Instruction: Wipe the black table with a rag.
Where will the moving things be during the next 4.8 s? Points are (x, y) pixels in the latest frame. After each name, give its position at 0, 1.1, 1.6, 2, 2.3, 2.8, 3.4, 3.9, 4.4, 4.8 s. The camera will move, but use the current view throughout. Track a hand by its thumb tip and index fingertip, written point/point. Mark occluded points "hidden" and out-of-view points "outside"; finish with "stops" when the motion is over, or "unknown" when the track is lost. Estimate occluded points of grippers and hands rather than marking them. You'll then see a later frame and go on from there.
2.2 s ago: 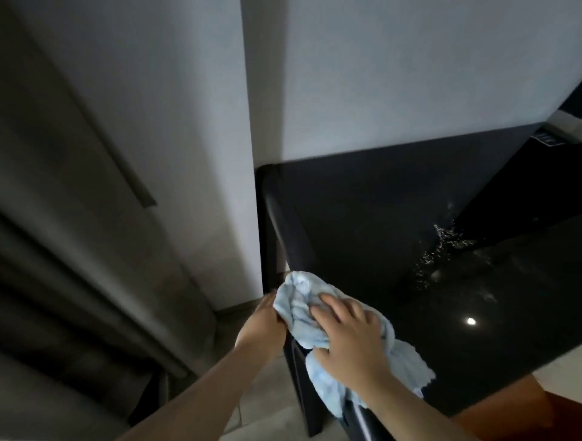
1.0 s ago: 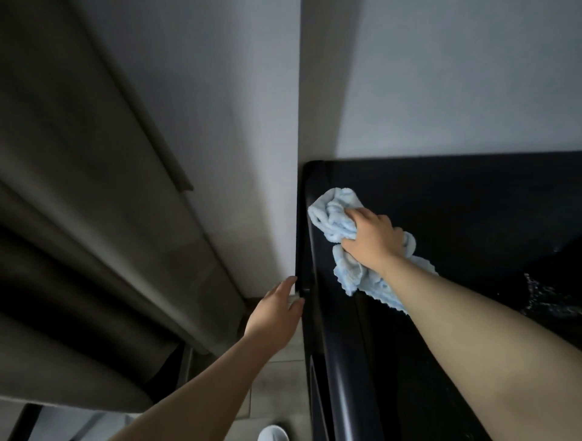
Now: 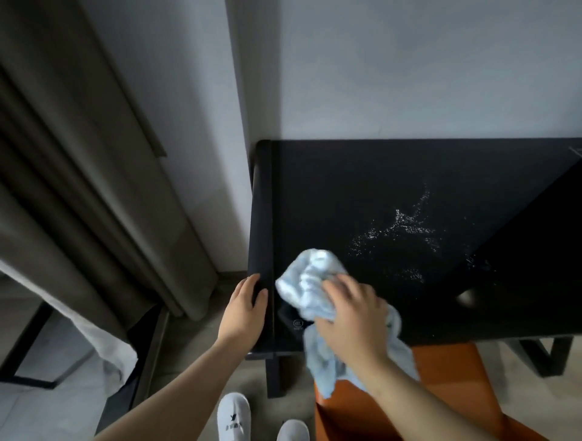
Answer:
light blue rag: (332, 318) (344, 346) (441, 336) (417, 320) (411, 303) (394, 293) (368, 271) (336, 237) (374, 238) (426, 174)
left hand: (261, 289)/(256, 271) (287, 324)/(284, 291) (355, 317)/(327, 291) (334, 299)/(317, 273) (321, 284)/(315, 261) (311, 278)/(304, 255) (302, 259)/(291, 233) (294, 252)/(285, 233) (295, 251)/(286, 234) (336, 204)/(325, 189)
right hand: (317, 332)/(319, 296) (333, 340)/(332, 304) (426, 328)/(419, 295) (405, 339)/(395, 300) (396, 327)/(390, 291) (374, 296)/(377, 265) (354, 254)/(358, 229) (323, 221)/(318, 198) (368, 216)/(372, 196) (424, 154)/(428, 134)

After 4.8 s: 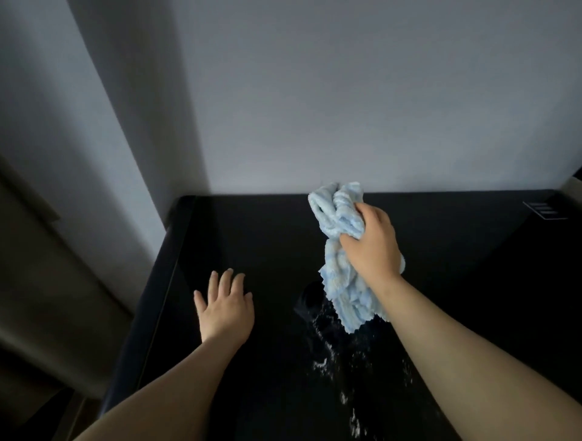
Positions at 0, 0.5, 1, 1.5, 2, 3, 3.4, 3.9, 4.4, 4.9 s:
light blue rag: (350, 255) (369, 224) (369, 264) (398, 249) (414, 231) (356, 290) (365, 273) (356, 240) (320, 275) (268, 235)
left hand: (246, 288)/(237, 266) (259, 262)/(242, 247) (260, 262)/(242, 247) (260, 263)/(242, 249) (260, 263)/(242, 249) (263, 266)/(248, 250) (269, 295)/(259, 270) (240, 312)/(227, 291) (211, 315)/(206, 294) (202, 316)/(189, 298)
right hand: (346, 231)/(351, 206) (363, 210)/(362, 194) (364, 256)/(353, 237) (388, 238)/(392, 219) (403, 225)/(418, 210) (351, 294)/(334, 284) (343, 274)/(345, 265) (335, 240)/(340, 232) (303, 272)/(297, 268) (238, 231)/(238, 233)

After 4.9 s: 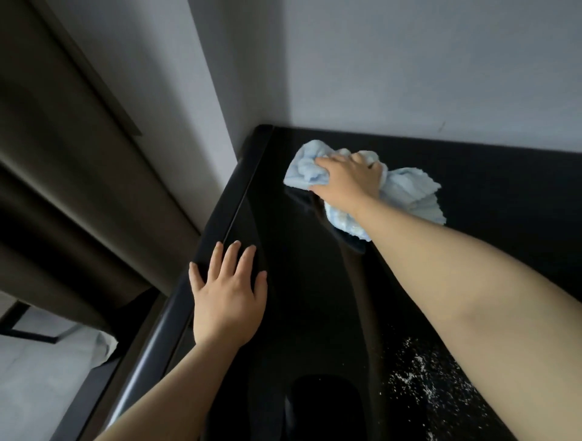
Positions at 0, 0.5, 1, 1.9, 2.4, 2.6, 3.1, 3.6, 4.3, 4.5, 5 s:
light blue rag: (355, 186) (416, 337) outside outside outside outside (265, 397) outside outside outside outside
left hand: (260, 270)/(249, 245) (238, 266)/(238, 251) (229, 373)/(246, 339) (235, 435)/(241, 378) (185, 438)/(199, 378) (159, 420)/(167, 362) (145, 415)/(148, 357) outside/(266, 374) outside outside outside/(383, 390)
right hand: (317, 175)/(316, 178) (389, 350)/(374, 357) outside/(308, 379) outside (272, 436)/(306, 377) (247, 430)/(268, 366) (240, 386)/(245, 333) outside/(335, 432) outside outside outside

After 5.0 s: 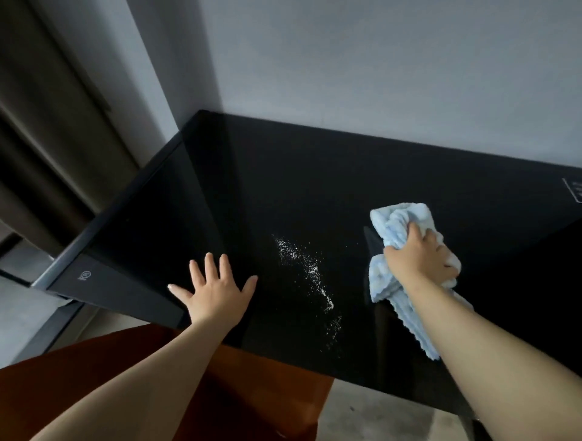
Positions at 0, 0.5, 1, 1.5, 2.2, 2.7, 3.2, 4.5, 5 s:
light blue rag: (409, 268) (356, 244) (301, 219) (334, 296) (429, 417) outside (565, 345) (537, 381) (506, 370)
left hand: (252, 272)/(221, 251) (247, 273)/(222, 253) (226, 272)/(222, 254) (242, 284)/(230, 260) (275, 341)/(269, 308) (326, 381)/(330, 342) (387, 309)/(368, 275) (392, 335)/(381, 301) (371, 336)/(373, 308)
right hand: (388, 248)/(409, 229) (339, 237)/(345, 221) (282, 222)/(267, 208) (315, 300)/(293, 289) (387, 400)/(393, 411) outside (536, 311)/(574, 292) (500, 386)/(524, 346) (478, 365)/(485, 320)

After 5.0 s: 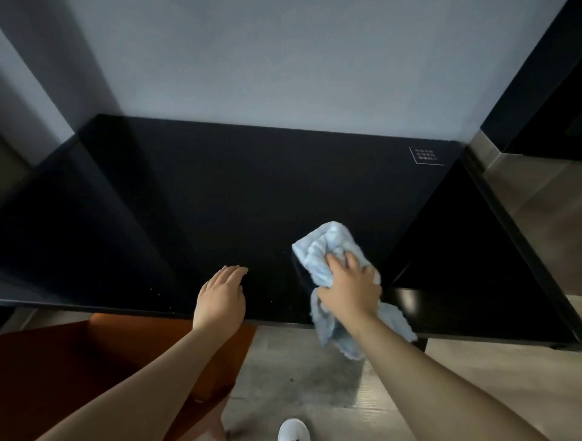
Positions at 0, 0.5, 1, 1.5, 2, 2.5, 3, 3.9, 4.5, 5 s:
light blue rag: (341, 286) (367, 253) (309, 222) (299, 250) (288, 266) (190, 284) (148, 242) (280, 331) (270, 271) (325, 220)
left hand: (237, 280)/(242, 259) (244, 266)/(230, 239) (235, 260)/(220, 237) (201, 260)/(204, 243) (131, 278)/(133, 256) (88, 289)/(79, 266) (88, 294)/(81, 268) (167, 308)/(166, 288) (187, 268)/(188, 250) (197, 237)/(172, 214)
right hand: (321, 287)/(327, 253) (353, 245)/(366, 222) (294, 222)/(293, 195) (282, 251)/(275, 228) (276, 247)/(276, 236) (184, 264)/(176, 256) (136, 247)/(119, 224) (268, 326)/(248, 328) (268, 259)/(263, 247) (315, 209)/(331, 194)

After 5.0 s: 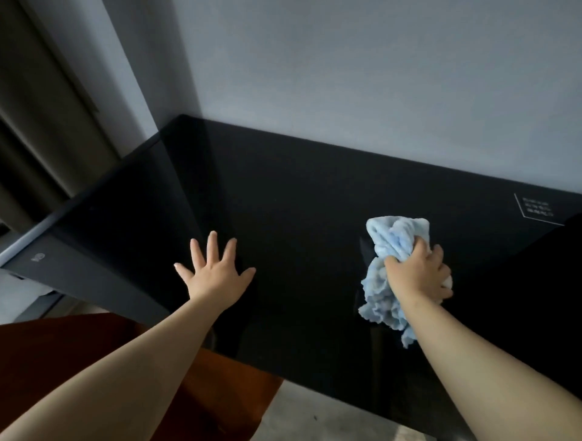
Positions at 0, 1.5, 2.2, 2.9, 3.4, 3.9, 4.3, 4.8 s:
light blue rag: (400, 273) (281, 245) (356, 216) (284, 172) (274, 276) (288, 327) (301, 325) (308, 273)
left hand: (254, 265)/(232, 234) (235, 258)/(193, 227) (235, 254)/(195, 227) (234, 257)/(194, 227) (208, 245)/(197, 229) (210, 299)/(205, 274) (205, 314)/(210, 296) (152, 273)/(155, 250)
right hand: (390, 258)/(412, 242) (271, 245)/(263, 229) (344, 201)/(355, 190) (269, 171)/(276, 156) (259, 285)/(257, 286) (267, 340)/(257, 323) (301, 326)/(285, 302) (298, 251)/(312, 236)

